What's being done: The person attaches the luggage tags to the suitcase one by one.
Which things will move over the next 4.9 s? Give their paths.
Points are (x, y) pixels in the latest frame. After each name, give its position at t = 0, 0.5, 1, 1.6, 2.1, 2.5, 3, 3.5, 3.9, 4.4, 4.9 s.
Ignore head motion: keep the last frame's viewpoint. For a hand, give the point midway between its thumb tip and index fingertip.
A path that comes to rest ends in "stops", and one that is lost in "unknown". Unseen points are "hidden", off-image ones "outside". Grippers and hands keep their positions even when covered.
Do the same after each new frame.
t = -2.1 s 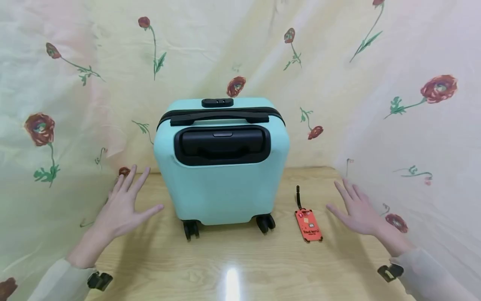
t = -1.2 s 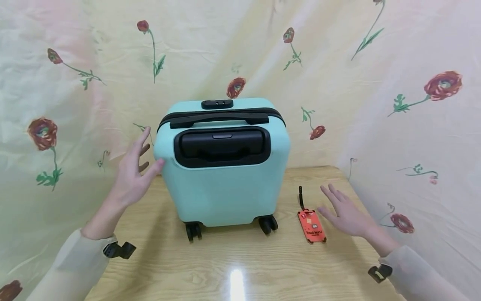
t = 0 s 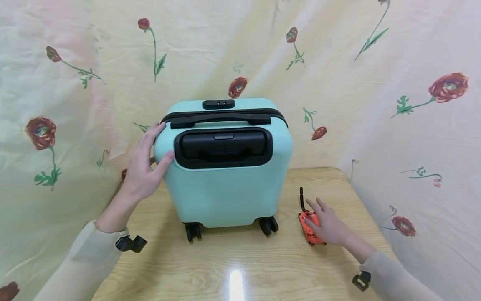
orange luggage tag with black strap: (311, 227) (307, 226) (305, 223) (309, 218) (322, 199) (332, 182) (346, 151) (347, 129) (321, 129) (303, 129) (296, 125)
right hand: (313, 210) (311, 216) (311, 220) (314, 216) (325, 199) (335, 181) (345, 146) (344, 123) (319, 128) (301, 128) (281, 120)

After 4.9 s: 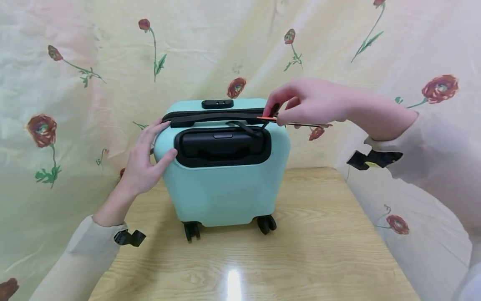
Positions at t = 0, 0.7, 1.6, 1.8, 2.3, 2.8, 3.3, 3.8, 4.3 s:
orange luggage tag with black strap: (293, 124) (275, 120) (268, 117) (265, 120) (269, 124) (271, 124) (258, 123) (250, 139) (256, 145)
left hand: (180, 136) (189, 98) (237, 121) (237, 121) (239, 121) (236, 121) (231, 108) (231, 94) (235, 88)
right hand: (279, 120) (259, 116) (249, 114) (247, 118) (252, 120) (254, 120) (256, 126) (252, 136) (250, 125)

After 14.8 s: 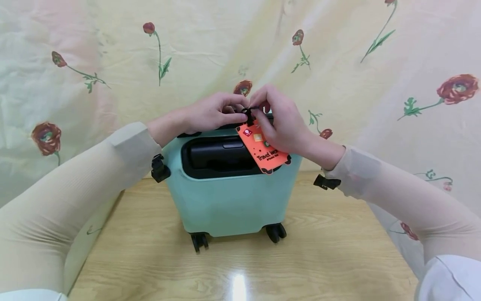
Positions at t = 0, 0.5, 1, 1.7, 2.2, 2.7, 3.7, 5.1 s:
right hand: (260, 107) (258, 107) (260, 107) (259, 108) (257, 112) (256, 114) stops

